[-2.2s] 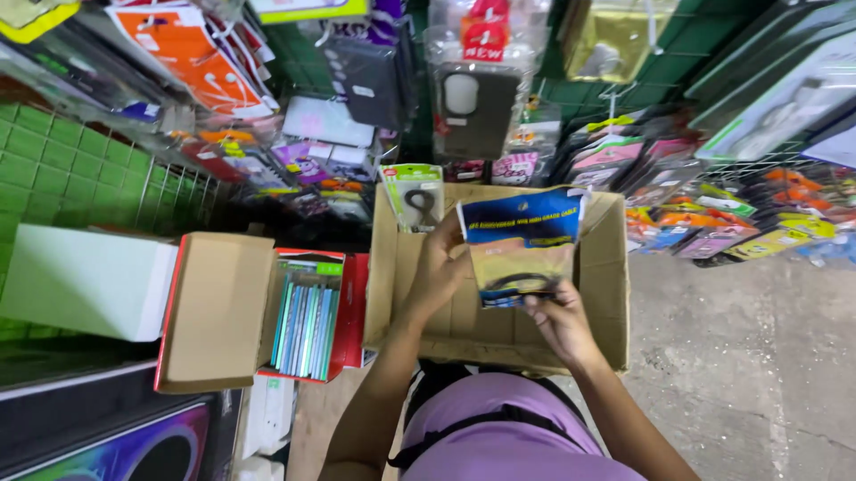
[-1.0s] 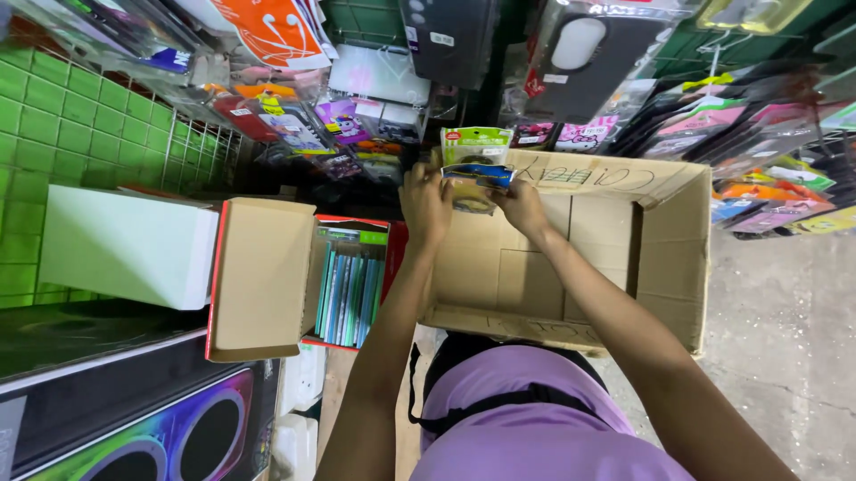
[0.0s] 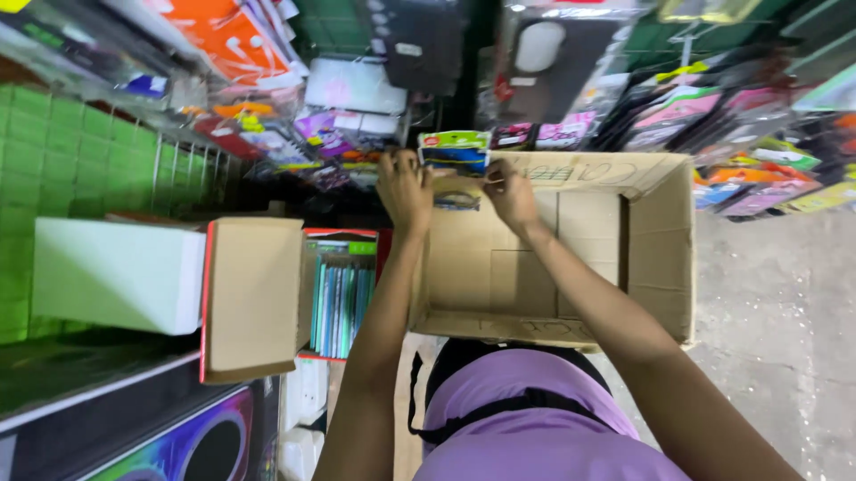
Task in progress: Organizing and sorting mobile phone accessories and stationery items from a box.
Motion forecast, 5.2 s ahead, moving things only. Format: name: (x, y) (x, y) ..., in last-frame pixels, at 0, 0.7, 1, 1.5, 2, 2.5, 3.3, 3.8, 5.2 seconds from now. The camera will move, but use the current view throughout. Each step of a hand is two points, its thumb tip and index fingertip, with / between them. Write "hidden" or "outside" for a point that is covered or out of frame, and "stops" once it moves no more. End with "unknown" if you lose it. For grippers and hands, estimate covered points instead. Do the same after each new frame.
clear plastic pack with green tab: (345, 249) (345, 249) (345, 249) (345, 249) (359, 257) (353, 262) (346, 261) (337, 253) (487, 226)
left hand: (431, 166)/(412, 157) (406, 252)/(386, 233) (346, 306)/(328, 295) (313, 288)/(299, 273) (343, 260)/(350, 249) (337, 272)/(343, 253) (343, 274)/(343, 248) (331, 264)/(324, 247) (466, 235)/(466, 207)
right hand: (487, 182)/(492, 170) (497, 237)/(495, 234) (440, 268)/(436, 263) (384, 305)/(375, 298) (402, 302)/(390, 294) (402, 299)/(395, 291) (390, 298)/(368, 269) (379, 285)/(367, 257) (498, 244)/(493, 206)

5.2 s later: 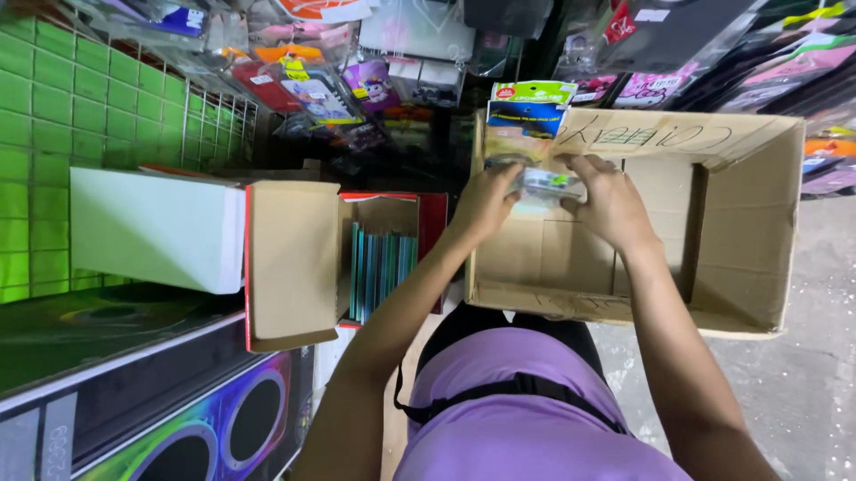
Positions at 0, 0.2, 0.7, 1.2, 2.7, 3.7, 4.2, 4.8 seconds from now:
clear plastic pack with green tab: (542, 186) (532, 167) (515, 155) (513, 165) stops
flat green-edged screen protector box: hidden hidden hidden hidden (351, 253) (579, 198) (574, 200) (564, 195)
left hand: (521, 194)/(524, 163) (518, 175)/(520, 138) (524, 205)/(519, 170) (490, 204)/(489, 178) (327, 261)/(333, 256) (526, 219)/(522, 190) (528, 205)/(531, 196) (521, 189)/(520, 188)
right hand: (562, 205)/(562, 162) (548, 181)/(544, 158) (530, 167)/(522, 137) (521, 182)/(515, 164) (404, 262)/(393, 249) (588, 208)/(585, 203) (598, 214)/(604, 190) (578, 210)/(580, 194)

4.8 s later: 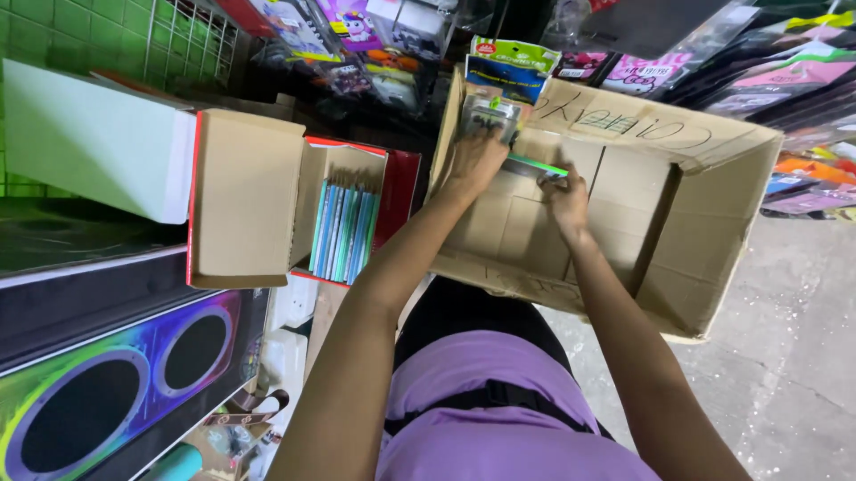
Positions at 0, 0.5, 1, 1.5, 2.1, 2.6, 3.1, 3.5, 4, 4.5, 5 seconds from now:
flat green-edged screen protector box: (531, 166) (532, 164) (531, 175) (472, 172) (460, 171) (451, 175) stops
left hand: (489, 154)/(488, 153) (497, 154)/(506, 142) (494, 181)/(502, 170) (461, 199)/(459, 194) (462, 197)/(448, 182) (454, 197)/(446, 162) (456, 196)/(456, 161) (458, 196)/(450, 185) (459, 191)/(451, 177) (325, 215)/(305, 198) (312, 235)/(299, 215)
right hand: (542, 183)/(547, 166) (546, 176)/(552, 172) (548, 181)/(557, 171) (481, 197)/(476, 177) (465, 186)/(460, 179) (496, 137)/(533, 108) (494, 136)/(510, 115) (494, 138)/(510, 117) (489, 144)/(523, 114) (504, 163)/(515, 145) (414, 228)/(408, 221)

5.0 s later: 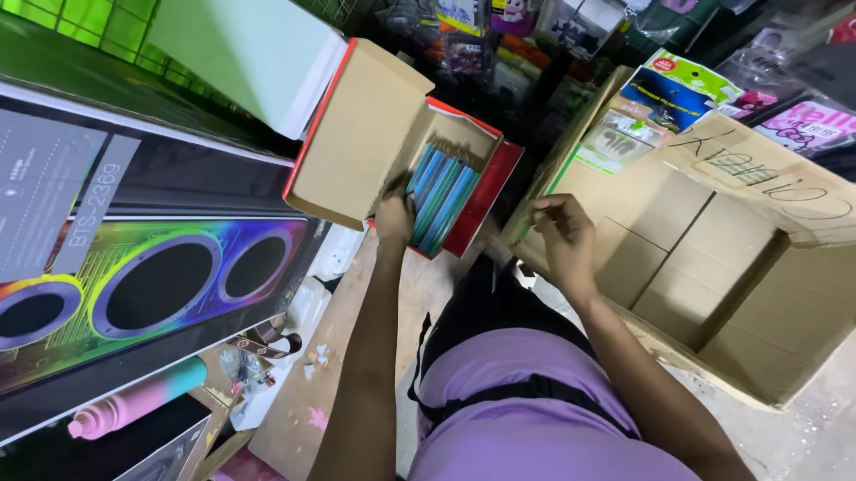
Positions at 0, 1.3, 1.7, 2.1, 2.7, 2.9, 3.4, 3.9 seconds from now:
flat green-edged screen protector box: (400, 191) (624, 193) (582, 181) (570, 181) stops
left hand: (412, 193)/(407, 170) (603, 228)/(607, 207) (567, 235)/(568, 226) (565, 246)/(560, 232) (568, 250)/(563, 227) (569, 249)/(563, 226) (574, 232)/(574, 222) (442, 204)/(432, 177)
right hand: (540, 215)/(538, 206) (617, 191)/(630, 181) (578, 173)/(591, 174) (571, 175)/(575, 176) (571, 172)/(572, 181) (570, 173)/(572, 183) (585, 180)/(592, 176) (531, 188)/(538, 166)

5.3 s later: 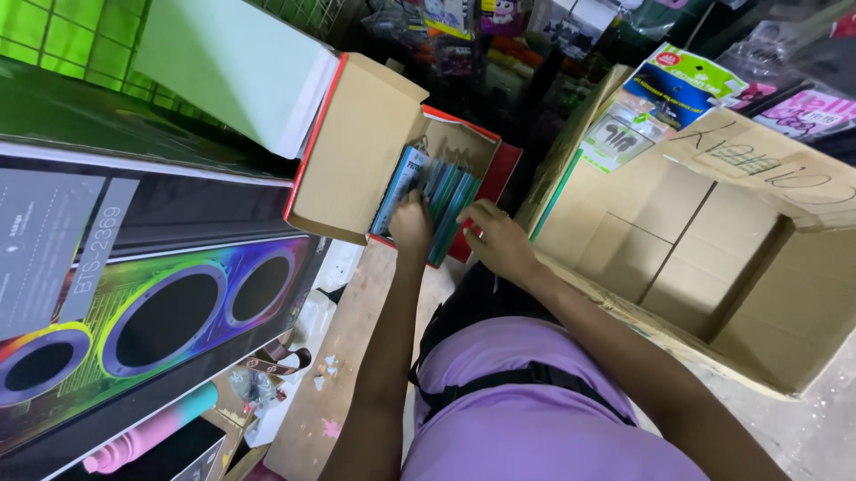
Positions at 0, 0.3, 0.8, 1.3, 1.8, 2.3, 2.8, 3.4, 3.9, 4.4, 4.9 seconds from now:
flat green-edged screen protector box: (431, 191) (467, 148) (649, 180) (602, 186) (579, 184) stops
flat green-edged screen protector box: hidden hidden hidden hidden hidden hidden hidden (430, 190) (430, 184) (566, 153) (627, 179)
left hand: (427, 198)/(418, 200) (453, 181)/(445, 170) (644, 201)/(638, 185) (591, 226)/(586, 208) (580, 250)/(570, 242) (582, 220)/(587, 206) (455, 225)/(446, 199) (431, 218)/(414, 189) (418, 212)/(414, 202) (542, 212)/(533, 179) (600, 236)/(627, 182)
right hand: (467, 232)/(462, 221) (472, 224)/(489, 167) (623, 216)/(667, 161) (589, 213)/(602, 183) (574, 200)/(582, 178) (593, 194)/(601, 173) (491, 209)/(490, 185) (452, 259)/(444, 223) (451, 251)/(445, 215) (531, 198)/(580, 130) (618, 207)/(630, 175)

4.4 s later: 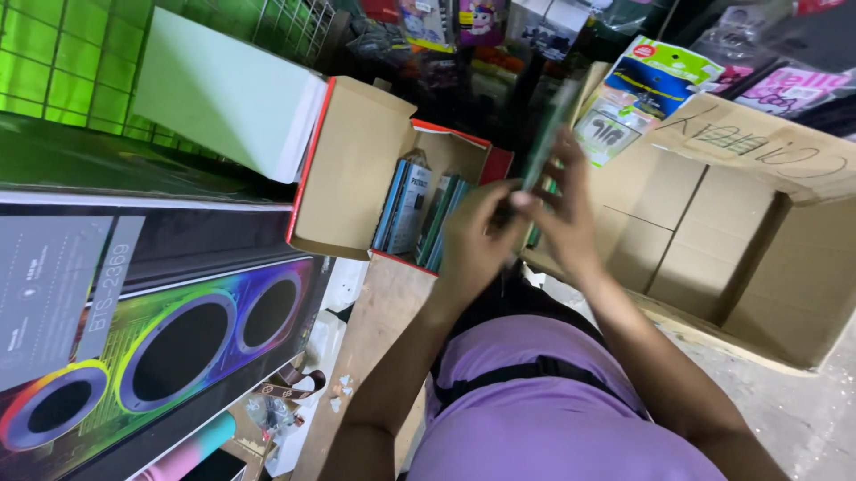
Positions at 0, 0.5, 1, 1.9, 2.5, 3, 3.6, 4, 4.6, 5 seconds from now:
flat green-edged screen protector box: (542, 154) (611, 174) (582, 178) (576, 182) (575, 184) (569, 183) (575, 187) (568, 182) (574, 180) (574, 177)
left hand: (525, 213)/(513, 181) (590, 232)/(608, 177) (567, 233)/(580, 186) (571, 217)/(570, 187) (581, 254)/(561, 219) (583, 248)/(568, 218) (573, 234)/(562, 214) (570, 237)/(566, 201) (573, 230)/(567, 212) (573, 235)/(564, 208)
right hand: (514, 200)/(554, 131) (606, 202)/(615, 170) (580, 197)/(584, 181) (609, 172)/(608, 161) (607, 169)/(608, 161) (566, 195)/(572, 184) (575, 199)/(573, 193) (564, 206)/(563, 197) (610, 151)/(659, 128) (620, 144)/(644, 122)

